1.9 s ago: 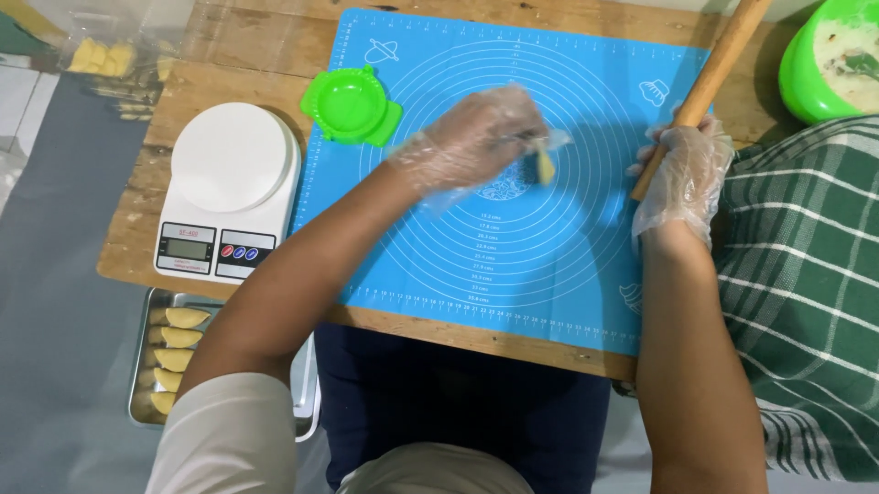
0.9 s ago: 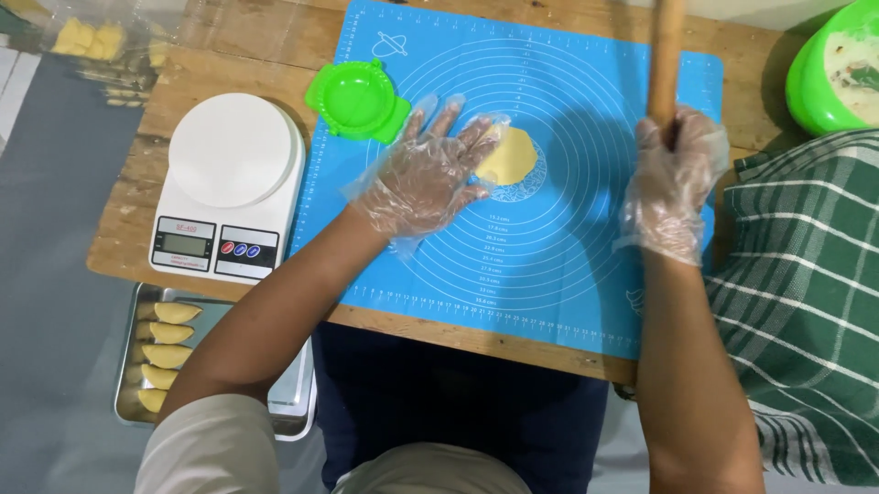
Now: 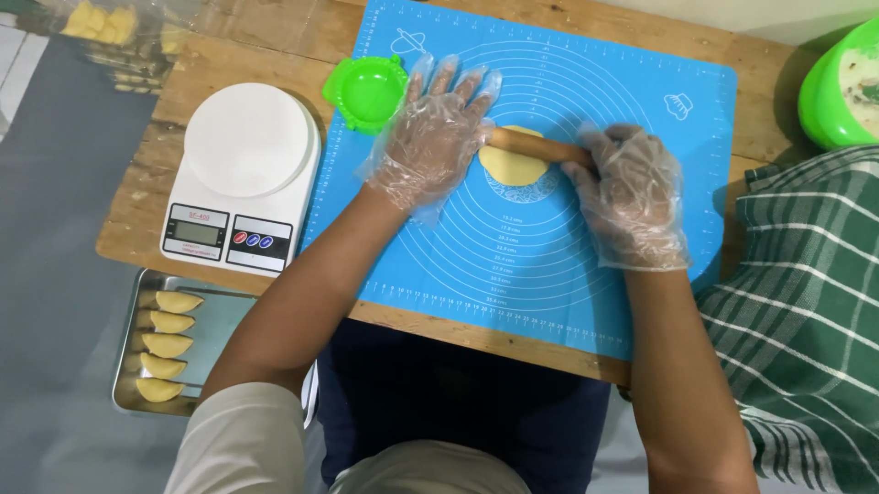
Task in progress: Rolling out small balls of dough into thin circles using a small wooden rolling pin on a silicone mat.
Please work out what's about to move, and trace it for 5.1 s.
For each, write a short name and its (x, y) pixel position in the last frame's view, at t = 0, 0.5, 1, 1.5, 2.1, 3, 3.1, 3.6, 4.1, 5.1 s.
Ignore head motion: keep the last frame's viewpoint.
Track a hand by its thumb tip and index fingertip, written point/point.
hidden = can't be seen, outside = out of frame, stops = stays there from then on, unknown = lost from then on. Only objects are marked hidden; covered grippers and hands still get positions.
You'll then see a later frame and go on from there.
wooden rolling pin: (533, 145) (526, 153) (532, 169) (532, 186) (522, 144) (520, 165) (522, 168) (525, 180) (524, 172) (539, 151)
left hand: (493, 127)/(496, 81) (465, 143)/(494, 110) (459, 177)/(484, 157) (471, 191)/(475, 160) (460, 129)/(444, 120) (461, 175)/(479, 148) (455, 182)/(479, 154) (451, 198)/(474, 173) (469, 172)/(479, 146) (505, 136)/(512, 100)
right hand: (570, 163)/(587, 130) (593, 162)/(600, 121) (595, 186)/(600, 155) (596, 219)/(599, 189) (575, 159)/(576, 145) (578, 168)/(584, 127) (580, 173)/(583, 133) (589, 186)/(578, 155) (585, 182)/(573, 164) (595, 162)/(590, 121)

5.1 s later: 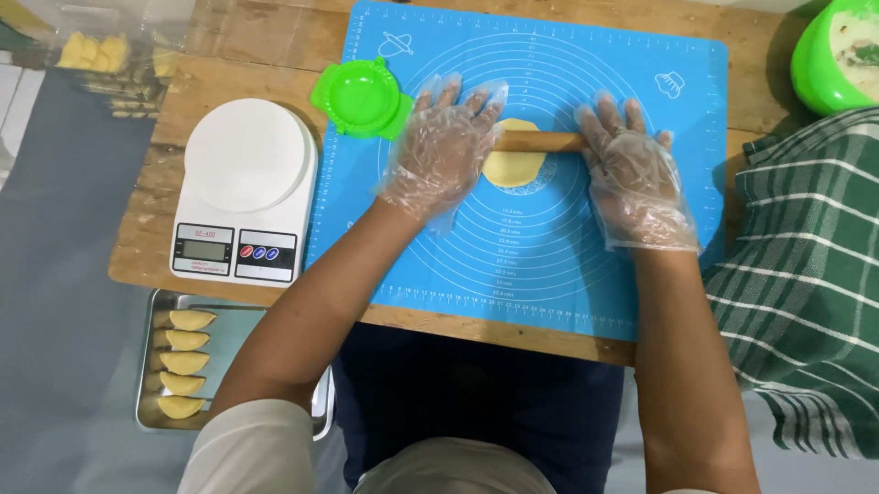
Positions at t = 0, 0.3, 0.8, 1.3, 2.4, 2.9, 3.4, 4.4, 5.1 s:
wooden rolling pin: (533, 141) (536, 152) (537, 156) (535, 159) (530, 184) (526, 163) (532, 150) (556, 127) (541, 163)
left hand: (498, 130)/(502, 93) (494, 153)/(502, 124) (500, 150)/(495, 110) (504, 112)/(490, 113) (476, 190)/(467, 164) (483, 130)/(470, 72) (495, 85)/(494, 44) (532, 55)/(503, 60) (492, 162)/(477, 139)
right hand: (590, 148)/(582, 107) (594, 166)/(584, 125) (594, 178)/(586, 135) (590, 161)/(586, 137) (582, 185)/(570, 174) (584, 165)/(575, 127) (584, 147)/(598, 108) (618, 112)/(645, 86) (602, 136)/(613, 101)

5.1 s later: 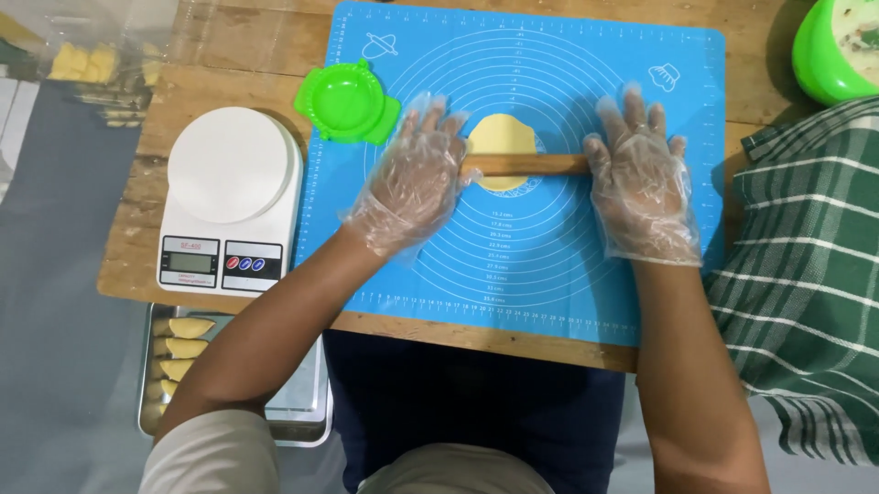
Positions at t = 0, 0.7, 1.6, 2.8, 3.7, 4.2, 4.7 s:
wooden rolling pin: (530, 165) (536, 144) (526, 149) (526, 174) (536, 153) (539, 164) (544, 174)
left hand: (479, 166)/(464, 141) (505, 80)/(501, 32) (478, 102)/(479, 53) (474, 176)/(466, 149) (483, 148)/(499, 102) (464, 168)/(499, 143) (456, 172)/(502, 159)
right hand: (591, 135)/(604, 98) (588, 119)/(614, 85) (582, 141)/(607, 98) (583, 156)/(589, 118) (591, 127)/(600, 84) (594, 150)/(609, 100) (594, 168)/(613, 120)

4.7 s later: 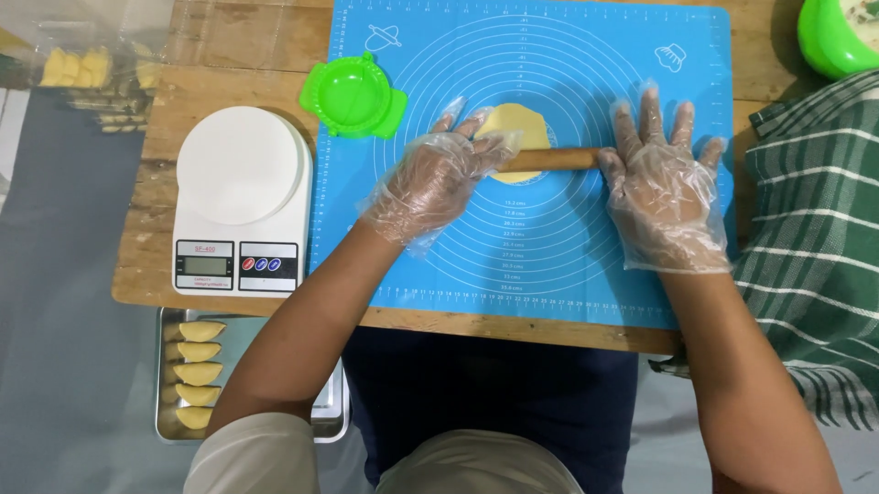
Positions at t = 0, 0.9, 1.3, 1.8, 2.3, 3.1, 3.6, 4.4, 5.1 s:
wooden rolling pin: (555, 159) (549, 186) (542, 181) (543, 131) (529, 156) (524, 170) (518, 185) (534, 168) (545, 120)
left hand: (466, 161)/(513, 145) (472, 196)/(508, 185) (448, 159)/(470, 143) (508, 86)/(518, 46) (481, 128)/(498, 87) (461, 159)/(484, 123) (444, 181)/(470, 153) (488, 154)/(502, 113) (506, 66)/(501, 9)
right hand: (605, 151)/(622, 101) (612, 201)/(625, 150) (593, 201)/(612, 181) (589, 117)/(621, 79) (561, 183)/(586, 120) (557, 218)/(576, 146) (552, 250)/(568, 180) (565, 199)/(601, 139) (581, 76)/(606, 25)

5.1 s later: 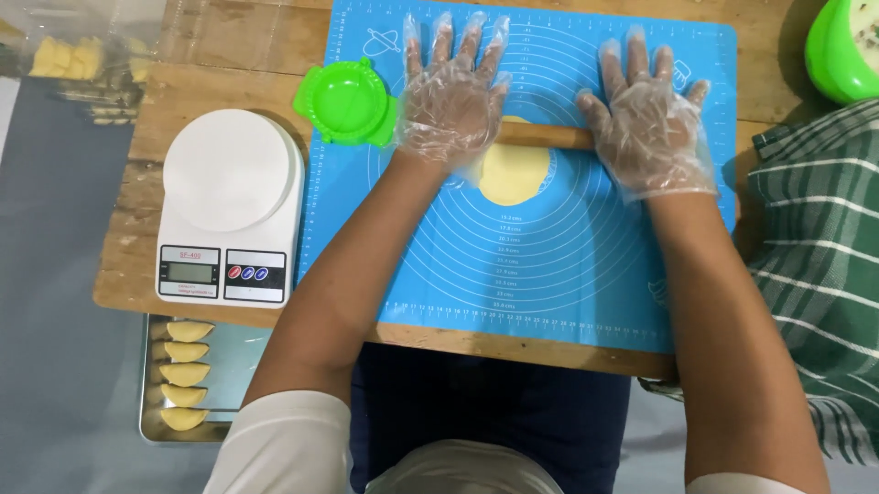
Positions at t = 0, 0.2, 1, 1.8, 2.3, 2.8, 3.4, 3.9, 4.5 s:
wooden rolling pin: (544, 136) (544, 130) (548, 167) (551, 193) (544, 213) (516, 189) (514, 142) (522, 126) (534, 111)
left hand: (506, 79)/(503, 21) (506, 77)/(497, 25) (511, 152)/(519, 89) (486, 209)/(507, 169) (481, 232)/(487, 197) (468, 196)/(462, 160) (463, 78)/(459, 24) (484, 49)/outside (502, 93)/(486, 79)
right hand: (583, 94)/(610, 41) (580, 82)/(605, 29) (593, 154)/(606, 95) (589, 214)/(617, 149) (592, 249)/(611, 187) (565, 186)/(560, 146) (559, 94)/(578, 44) (564, 68)/(598, 20) (602, 30)/(627, 16)

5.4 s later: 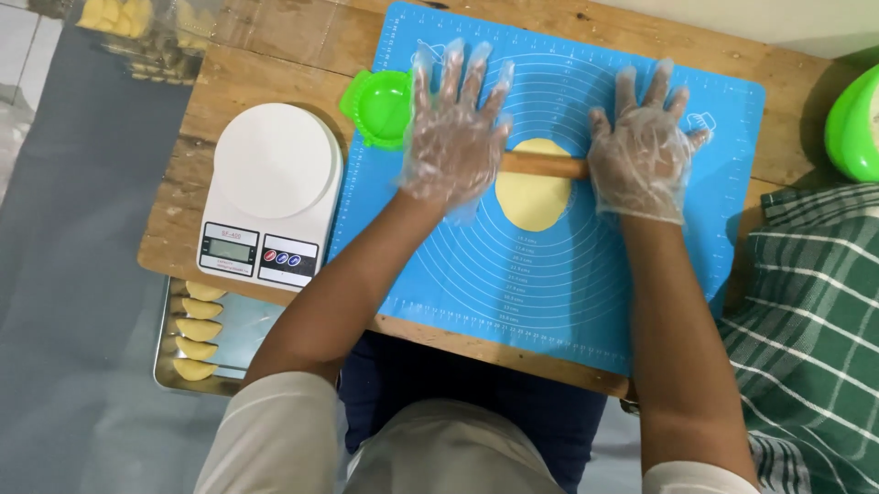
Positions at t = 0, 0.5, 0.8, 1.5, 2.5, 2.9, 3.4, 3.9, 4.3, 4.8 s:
wooden rolling pin: (544, 165) (547, 145) (539, 157) (526, 191) (526, 227) (531, 202) (562, 161) (580, 145) (571, 158) (542, 186)
left hand: (514, 121)/(510, 61) (527, 65)/(538, 9) (517, 92)/(527, 39) (492, 168)/(494, 111) (476, 247)/(479, 196) (512, 191)/(497, 127) (558, 102)/(556, 41) (573, 50)/outside (571, 94)/(577, 15) (527, 174)/(534, 116)
right hand: (596, 109)/(630, 69) (615, 93)/(656, 65) (601, 109)/(647, 75) (573, 173)/(618, 126) (564, 249)/(586, 203) (570, 197)/(598, 158) (601, 125)/(641, 87) (644, 79)/(667, 59) (628, 111)/(674, 63) (572, 182)/(608, 135)

